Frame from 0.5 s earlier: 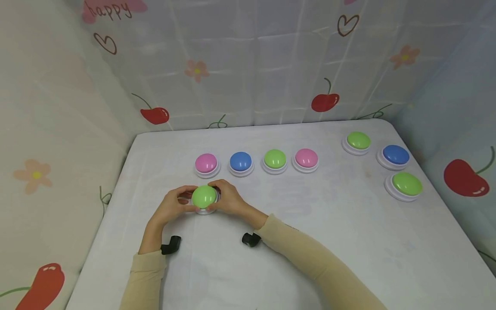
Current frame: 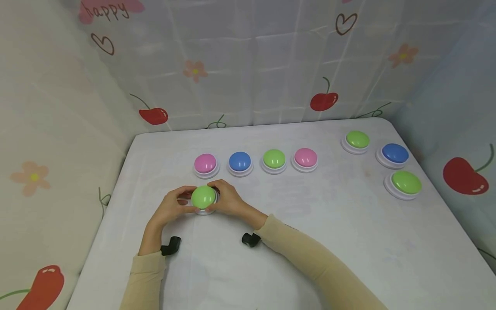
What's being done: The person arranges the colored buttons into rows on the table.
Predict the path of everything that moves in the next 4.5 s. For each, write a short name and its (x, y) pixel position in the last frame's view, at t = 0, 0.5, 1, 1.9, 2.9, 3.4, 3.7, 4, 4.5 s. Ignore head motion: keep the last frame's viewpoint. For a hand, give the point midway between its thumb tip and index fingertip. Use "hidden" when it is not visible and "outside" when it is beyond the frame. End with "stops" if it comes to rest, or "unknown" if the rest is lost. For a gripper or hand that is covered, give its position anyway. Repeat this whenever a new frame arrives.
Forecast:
green push button with white base: (405, 183) (405, 183) (405, 183) (404, 184) (397, 180) (344, 174) (313, 180) (298, 184) (271, 189)
left hand: (200, 199) (204, 190) (276, 206) (307, 202) (306, 191) (303, 181) (301, 179) (293, 182) (267, 190)
right hand: (209, 197) (234, 196) (320, 189) (414, 181) (401, 179) (351, 173) (320, 180) (305, 184) (276, 189)

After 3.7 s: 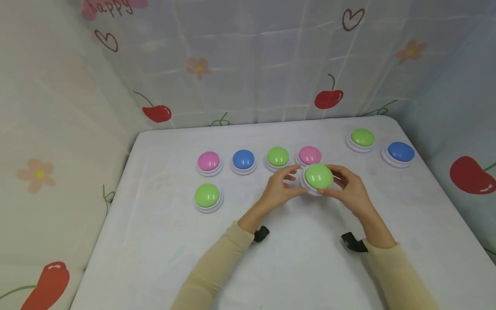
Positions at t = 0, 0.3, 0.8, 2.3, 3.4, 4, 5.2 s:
green push button with white base: (318, 178) (303, 182) (275, 188) (246, 192) stops
left hand: (306, 178) (298, 181) (271, 188) (243, 194) (239, 190) (294, 199) (306, 205)
right hand: (324, 178) (309, 183) (280, 188) (252, 191) (262, 187) (358, 140) (368, 139)

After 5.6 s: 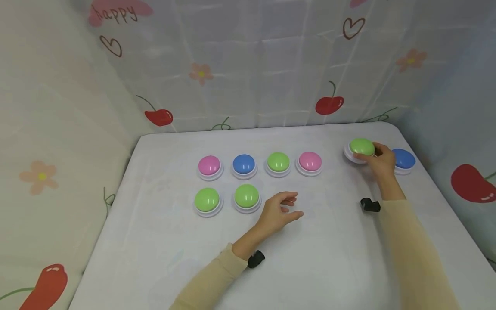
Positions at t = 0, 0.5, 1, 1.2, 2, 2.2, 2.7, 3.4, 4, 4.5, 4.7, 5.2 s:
green push button with white base: (360, 149) (332, 171) (308, 191) (304, 194) (289, 196) (288, 196) stops
left hand: (302, 203) (304, 185) (304, 190) (301, 193) (285, 196) (284, 197) (281, 196) (280, 196) (284, 195) (300, 206) (302, 209) (304, 211)
right hand: (366, 147) (338, 169) (313, 191) (309, 194) (294, 195) (293, 195) (289, 196) (288, 196) (302, 188) (360, 158) (384, 149) (411, 152)

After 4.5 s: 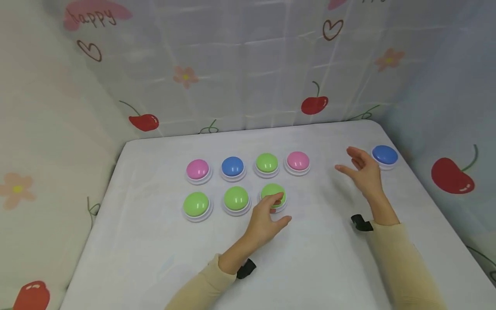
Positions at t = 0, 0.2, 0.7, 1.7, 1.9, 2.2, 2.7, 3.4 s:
blue push button with white base: (384, 157) (384, 157) (384, 157) (370, 155) (352, 159) (332, 174) (321, 190) (311, 193)
left hand: (289, 206) (291, 209) (293, 211) (310, 201) (319, 192) (319, 183) (318, 190) (307, 193)
right hand: (345, 156) (368, 146) (393, 148) (377, 153) (359, 156) (338, 172) (325, 190) (314, 191)

